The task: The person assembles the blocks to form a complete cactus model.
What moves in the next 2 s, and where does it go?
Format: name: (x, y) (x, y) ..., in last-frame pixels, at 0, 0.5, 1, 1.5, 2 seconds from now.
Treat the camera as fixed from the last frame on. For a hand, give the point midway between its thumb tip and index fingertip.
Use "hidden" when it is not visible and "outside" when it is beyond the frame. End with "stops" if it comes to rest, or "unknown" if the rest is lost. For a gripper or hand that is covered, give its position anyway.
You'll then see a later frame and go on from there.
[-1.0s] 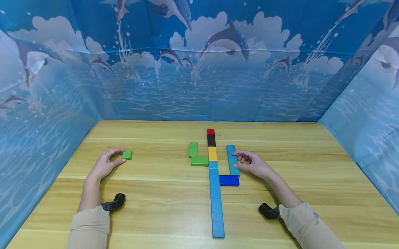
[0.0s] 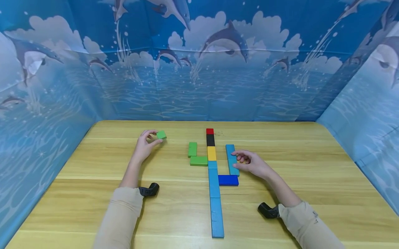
small green square block: (161, 135) (183, 135) (189, 136) (190, 137) (192, 138)
left hand: (167, 136) (188, 135) (194, 135) (194, 135) (200, 140)

